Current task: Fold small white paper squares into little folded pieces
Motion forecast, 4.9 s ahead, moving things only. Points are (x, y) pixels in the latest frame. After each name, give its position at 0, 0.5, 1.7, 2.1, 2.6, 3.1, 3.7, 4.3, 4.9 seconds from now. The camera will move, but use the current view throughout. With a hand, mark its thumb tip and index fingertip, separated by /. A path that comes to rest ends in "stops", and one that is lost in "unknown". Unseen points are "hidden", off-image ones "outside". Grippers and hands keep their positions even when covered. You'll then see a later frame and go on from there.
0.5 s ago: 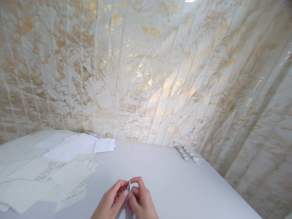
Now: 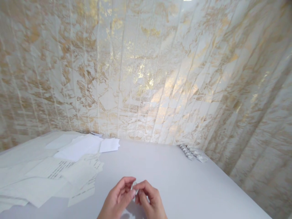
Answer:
small folded white paper piece: (135, 190) (136, 196) (136, 191) (135, 193) (135, 192) (137, 190) (133, 196) (135, 194) (135, 194)
left hand: (133, 187)/(135, 183) (138, 191)/(136, 197) unknown
right hand: (137, 189)/(132, 192) (139, 189)/(137, 182) (137, 191)/(137, 192) (138, 190)/(136, 185) (136, 191)/(137, 192) (137, 196)/(130, 190) (135, 196)/(133, 197) (136, 193)/(140, 194) (136, 191)/(140, 195)

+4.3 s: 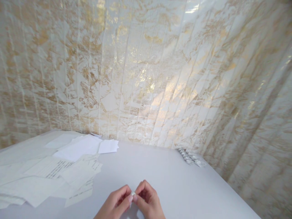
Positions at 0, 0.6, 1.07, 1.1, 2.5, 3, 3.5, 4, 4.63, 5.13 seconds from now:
small folded white paper piece: (133, 196) (133, 197) (133, 198) (133, 198) (132, 191) (132, 191) (134, 195) (130, 192) stops
left hand: (136, 193)/(126, 205) (136, 193)/(127, 203) (136, 196)/(127, 204) (136, 196)/(127, 204) (131, 186)/(128, 193) (129, 185)/(127, 192) (135, 194)/(130, 201) (131, 188)/(126, 203) (130, 184)/(130, 191) (129, 185)/(129, 192)
right hand: (134, 196)/(137, 198) (134, 194)/(137, 198) (135, 195)/(133, 190) (135, 195)/(133, 190) (135, 190)/(135, 195) (130, 197)/(133, 196) (130, 195)/(134, 205) (134, 191)/(131, 205) (134, 191)/(131, 201) (134, 192)/(128, 187)

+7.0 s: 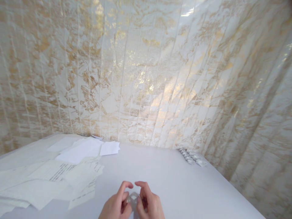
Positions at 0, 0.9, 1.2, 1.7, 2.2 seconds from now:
left hand: (128, 201)/(131, 191) (128, 195)/(131, 191) (127, 203)/(132, 194) (128, 204)/(133, 195) (125, 204)/(132, 192)
right hand: (139, 202)/(134, 187) (139, 201)/(135, 186) (140, 200)/(136, 186) (139, 206)/(135, 186) (139, 205)/(136, 193)

